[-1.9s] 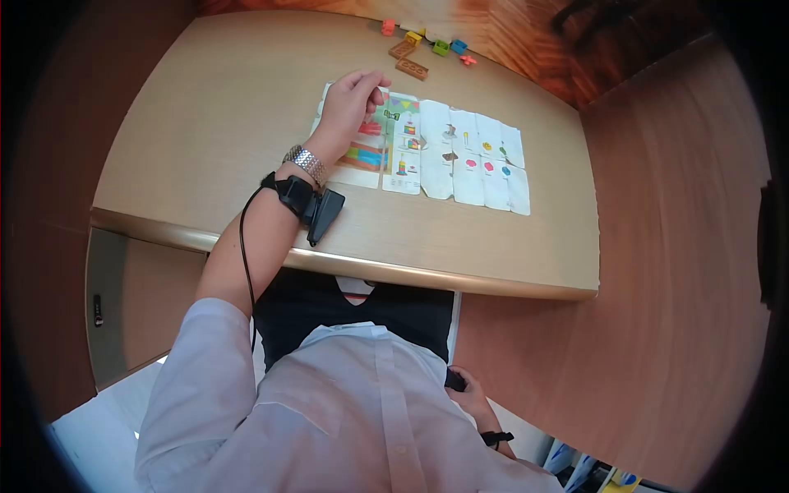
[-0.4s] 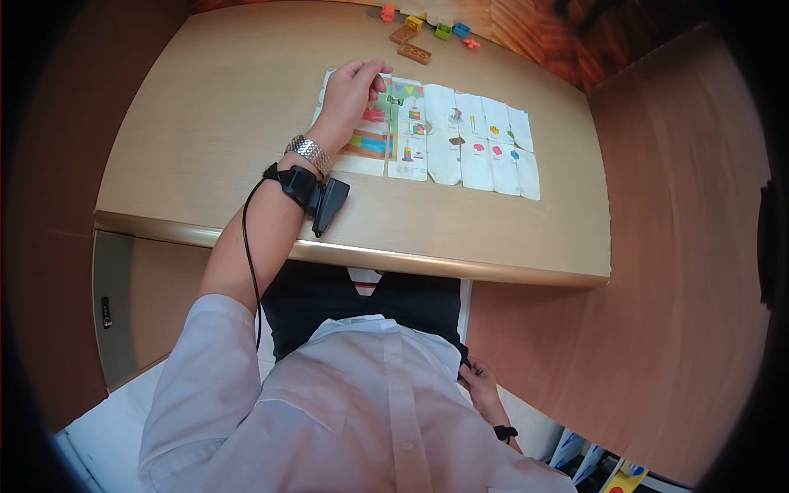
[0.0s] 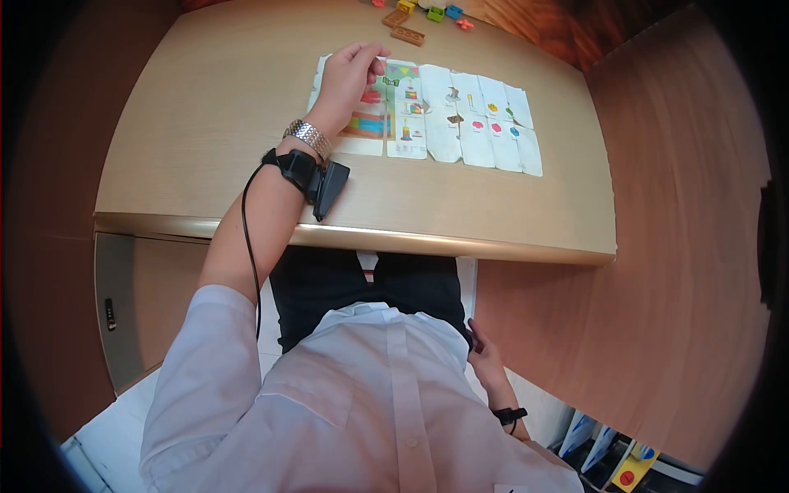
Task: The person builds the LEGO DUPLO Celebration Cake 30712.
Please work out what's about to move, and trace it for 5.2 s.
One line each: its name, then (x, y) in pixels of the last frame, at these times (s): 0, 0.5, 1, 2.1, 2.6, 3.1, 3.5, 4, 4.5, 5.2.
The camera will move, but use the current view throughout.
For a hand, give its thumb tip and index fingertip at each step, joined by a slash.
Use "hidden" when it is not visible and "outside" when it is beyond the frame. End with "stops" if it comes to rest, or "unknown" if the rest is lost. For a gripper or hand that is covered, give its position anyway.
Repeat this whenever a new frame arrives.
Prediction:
brown 2x4 DUPLO plate: (408, 36) (408, 36) (408, 36) (408, 36) (429, 61) (423, 182) stops
blue DUPLO brick: (454, 12) (454, 12) (454, 12) (454, 12) (454, 12) (454, 12) (454, 12) (454, 12) (453, 14) (466, 63)
left hand: (376, 46)/(390, 58) (378, 44)/(389, 56) (376, 50)/(384, 61) (395, 98)/(389, 91) stops
right hand: (460, 345)/(467, 321) (471, 352)/(469, 328) (464, 158)/(455, 146) (413, 42)/(418, 28) (418, 72)/(423, 53) (436, 196)/(433, 175) (433, 197)/(432, 176) (441, 87)/(438, 70) (448, 24)/(451, 2) (476, 56)/(459, 47)

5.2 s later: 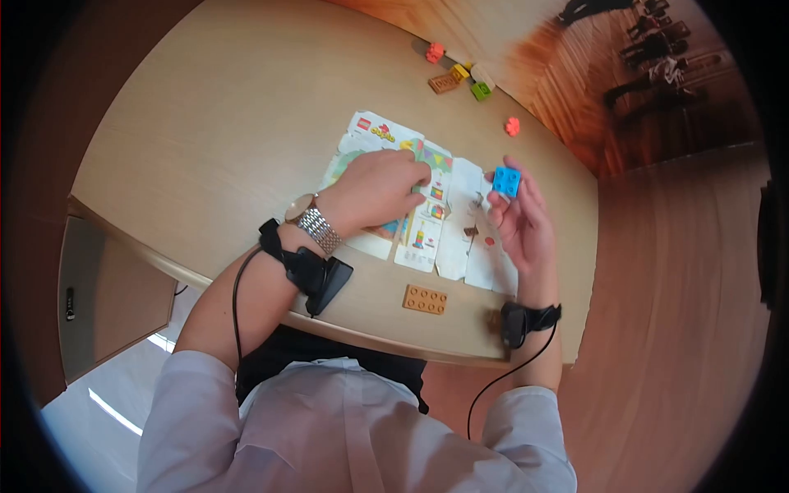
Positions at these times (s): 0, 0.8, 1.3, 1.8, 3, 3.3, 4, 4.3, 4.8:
blue DUPLO brick: (507, 181) (472, 274) (449, 295) (420, 302) (421, 296) (421, 296) (430, 289) stops
right hand: (521, 183)/(507, 160) (496, 275)/(477, 249) (435, 307)/(442, 274) (417, 313)/(418, 286) (415, 313)/(419, 282) (414, 313)/(420, 281) (446, 265)/(452, 244) (452, 257)/(456, 239) (451, 259)/(456, 239)

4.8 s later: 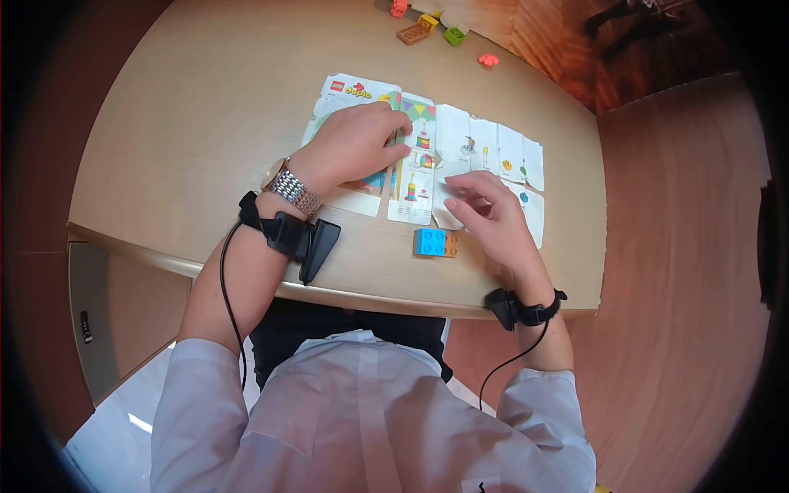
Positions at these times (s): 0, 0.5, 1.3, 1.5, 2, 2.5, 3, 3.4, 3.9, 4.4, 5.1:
blue DUPLO brick: (430, 243) (413, 246) stops
yellow DUPLO brick: (428, 22) (428, 22) (424, 21) (426, 25) (460, 99) (458, 175) (453, 176) (460, 165) (465, 152) stops
coral DUPLO brick: (398, 7) (398, 7) (398, 7) (398, 7) (398, 7) (398, 7) (398, 7) (398, 7) (398, 7) (398, 7) (430, 36)
left hand: (404, 149)/(401, 132) (404, 149)/(402, 132) (402, 148)/(403, 132) (402, 144)/(402, 129) (406, 126)/(406, 121) (430, 154)/(428, 147) (436, 177)/(446, 164) (431, 161)/(434, 155) (425, 156)/(424, 150) (420, 156)/(418, 153) (414, 148)/(412, 147)
right hand: (447, 207)/(449, 186) (426, 258)/(421, 226) (428, 37)/(422, 1) (432, 38)/(423, 12) (456, 113)/(459, 93) (451, 188)/(451, 158) (449, 187)/(452, 165) (459, 174)/(461, 144) (472, 159)/(485, 125) (407, 61)/(417, 27) (432, 39)/(430, 35)

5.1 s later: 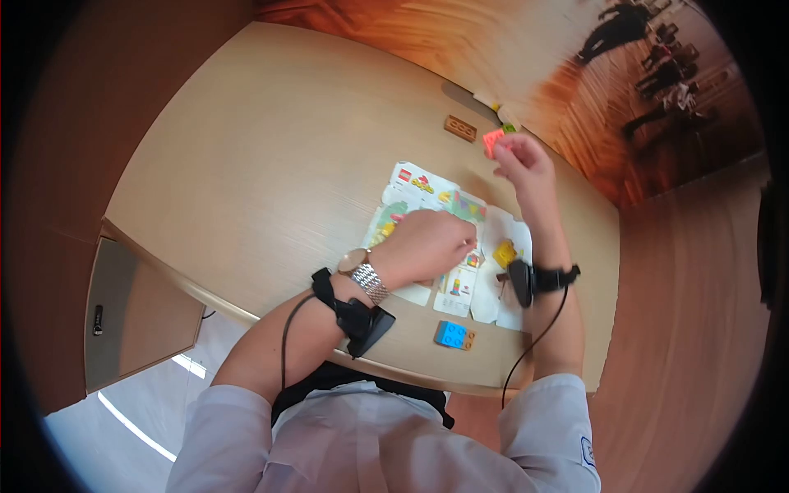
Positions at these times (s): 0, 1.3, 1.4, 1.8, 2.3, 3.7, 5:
coral DUPLO brick: (494, 143) (530, 278) (530, 274) (521, 280) (484, 310) (466, 334) (464, 336)
left hand: (466, 248)/(463, 245) (469, 245)/(464, 240) (469, 245)/(464, 241) (470, 248)/(466, 241) (472, 315)/(473, 285) (444, 342)/(450, 317) (442, 265)/(434, 262)
right hand: (496, 147)/(494, 141) (531, 300)/(525, 261) (540, 288)/(526, 257) (534, 278)/(517, 265) (483, 327)/(487, 302) (464, 349)/(469, 324) (522, 182)/(519, 155)

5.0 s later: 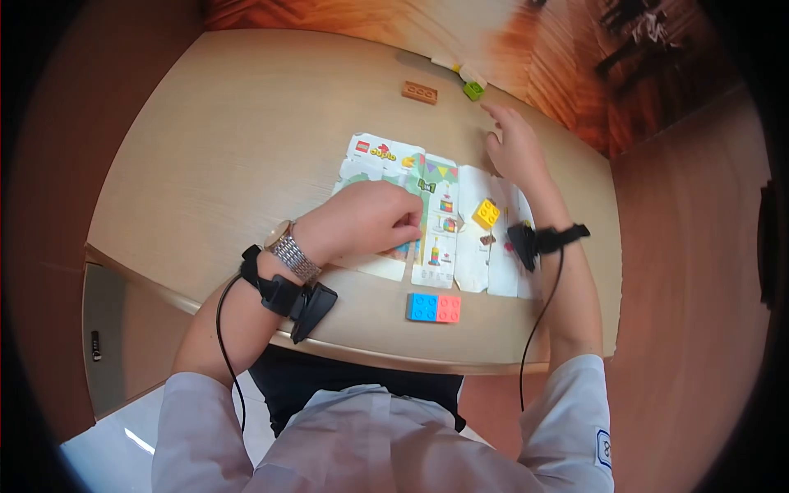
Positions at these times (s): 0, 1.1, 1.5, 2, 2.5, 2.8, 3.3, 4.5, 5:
blue DUPLO brick: (423, 307) (423, 307) (423, 307) (412, 303) (412, 303) (418, 300) (418, 300) (418, 300) (405, 344)
yellow DUPLO brick: (487, 213) (487, 213) (487, 213) (487, 213) (487, 213) (487, 213) (487, 213) (477, 286) (466, 310)
coral DUPLO brick: (449, 309) (449, 309) (449, 309) (453, 304) (452, 304) (457, 306) (457, 306) (457, 306) (443, 339)
lime green DUPLO brick: (472, 90) (491, 246) (481, 259) (431, 304) (429, 303) (435, 301) (435, 301) (435, 301) (421, 349)
left hand: (413, 233)/(404, 231) (412, 232)/(403, 230) (405, 324)/(420, 282) (398, 312)/(407, 283) (399, 302)/(409, 284) (410, 275)/(413, 271) (400, 236)/(405, 233) (422, 266)/(420, 258) (414, 332)/(431, 289)
right hand: (493, 135)/(485, 109) (505, 242)/(483, 218) (480, 272)/(473, 231) (431, 322)/(434, 294) (429, 320)/(430, 293) (448, 306)/(450, 275) (482, 236)/(494, 206) (486, 299)/(483, 268) (473, 326)/(475, 292)

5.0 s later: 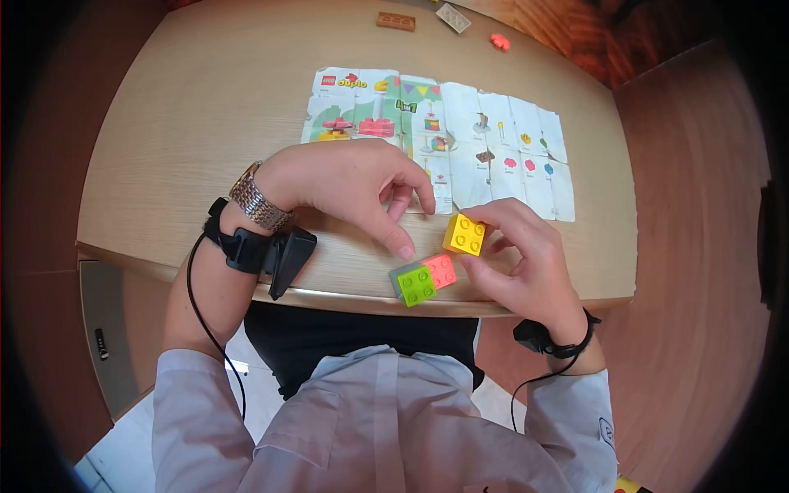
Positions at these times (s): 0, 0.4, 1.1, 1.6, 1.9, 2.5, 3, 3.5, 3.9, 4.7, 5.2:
blue DUPLO brick: (397, 282) hidden hidden hidden hidden (421, 236) (405, 209) (404, 209) (402, 218) (403, 202) (409, 210)
yellow DUPLO brick: (464, 234) (438, 273) (455, 237) (456, 235) (455, 235) (455, 220) (457, 221) (454, 226) (452, 222) (505, 208) (487, 226)
coral DUPLO brick: (440, 271) (438, 240) hidden hidden hidden (441, 240) (438, 233) (433, 239) (437, 233) (446, 221) (446, 234)
lime green DUPLO brick: (415, 286) (415, 249) (426, 230) (426, 228) (426, 226) (426, 215) (422, 215) (423, 216) (422, 214) (426, 202) (429, 211)
left hand: (403, 265)/(421, 215) (402, 279)/(426, 234) (407, 254)/(418, 219) (409, 254)/(413, 221) (409, 250)/(411, 216) (409, 239)/(406, 209) (409, 240)/(406, 212) (407, 240)/(406, 211) (406, 242)/(417, 201) (429, 237)/(431, 193) (429, 247)/(436, 202)
right hand: (475, 254)/(472, 210) (450, 289)/(444, 250) (460, 259)/(456, 218) (459, 257)/(455, 216) (457, 261)/(456, 216) (456, 248)/(454, 203) (452, 243)/(457, 200) (446, 247)/(453, 207) (440, 246)/(449, 204) (515, 231)/(502, 181) (479, 246)/(477, 217)

